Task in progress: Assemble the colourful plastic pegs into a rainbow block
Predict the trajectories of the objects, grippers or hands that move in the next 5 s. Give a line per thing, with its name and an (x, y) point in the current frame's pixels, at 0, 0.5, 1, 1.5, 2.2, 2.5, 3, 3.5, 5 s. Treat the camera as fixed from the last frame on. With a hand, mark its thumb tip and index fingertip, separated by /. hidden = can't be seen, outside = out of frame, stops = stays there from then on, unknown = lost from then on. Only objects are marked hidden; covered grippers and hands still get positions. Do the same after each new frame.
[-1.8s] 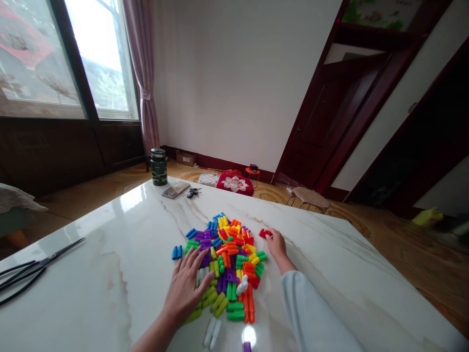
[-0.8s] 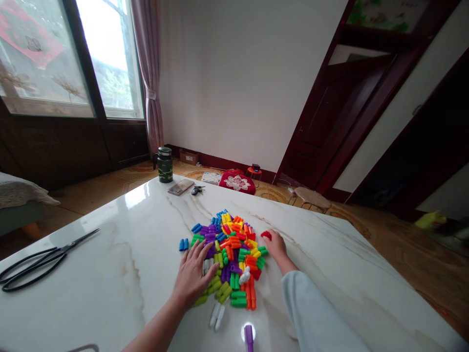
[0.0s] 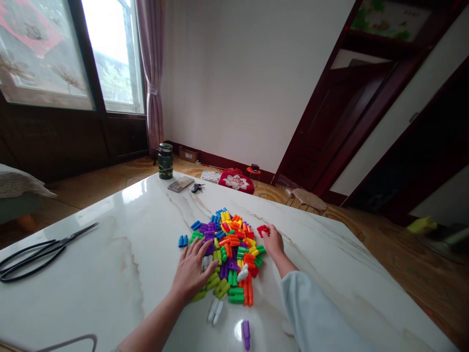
red two-peg block: hidden hidden hidden (227, 224) (276, 238) (274, 238) (270, 234) (265, 238) (258, 230)
right hand: (263, 233)/(261, 229) (267, 232)/(263, 228) (246, 227)/(243, 226) (226, 223)/(226, 224) (277, 237)/(275, 237) (278, 238)/(275, 236) (273, 236)/(272, 233) (267, 240)/(265, 237) (259, 231)/(259, 230)

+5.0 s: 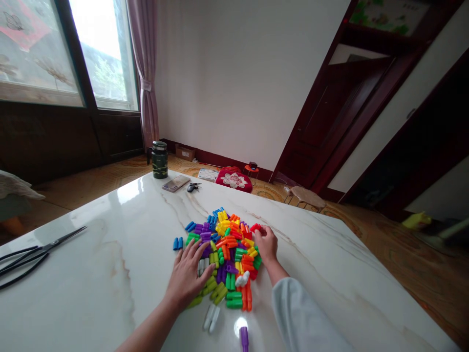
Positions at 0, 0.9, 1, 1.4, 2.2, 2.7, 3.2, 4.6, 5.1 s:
red two-peg block: (253, 274) (253, 274) (253, 274) (253, 274) (253, 274) (253, 274) (253, 276) (271, 231) (266, 230)
right hand: (257, 231)/(257, 230) (239, 229)/(241, 223) (239, 225)/(240, 222) (249, 226)/(247, 226) unknown

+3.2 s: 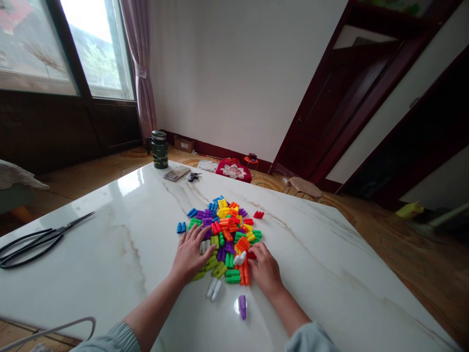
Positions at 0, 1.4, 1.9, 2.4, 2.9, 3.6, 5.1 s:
red two-peg block: (251, 255) (269, 218) (264, 216) stops
left hand: (213, 244)/(211, 227) (211, 245)/(211, 228) (211, 245)/(210, 227) (211, 242)/(206, 222) (211, 245)/(209, 229) (209, 236)/(211, 224) (158, 288)/(158, 256)
right hand: (253, 259)/(248, 254) (269, 220)/(268, 216) (269, 219)/(269, 214) (222, 234)/(217, 221) (269, 257)/(271, 245) (259, 268)/(265, 252) (259, 267)/(265, 252)

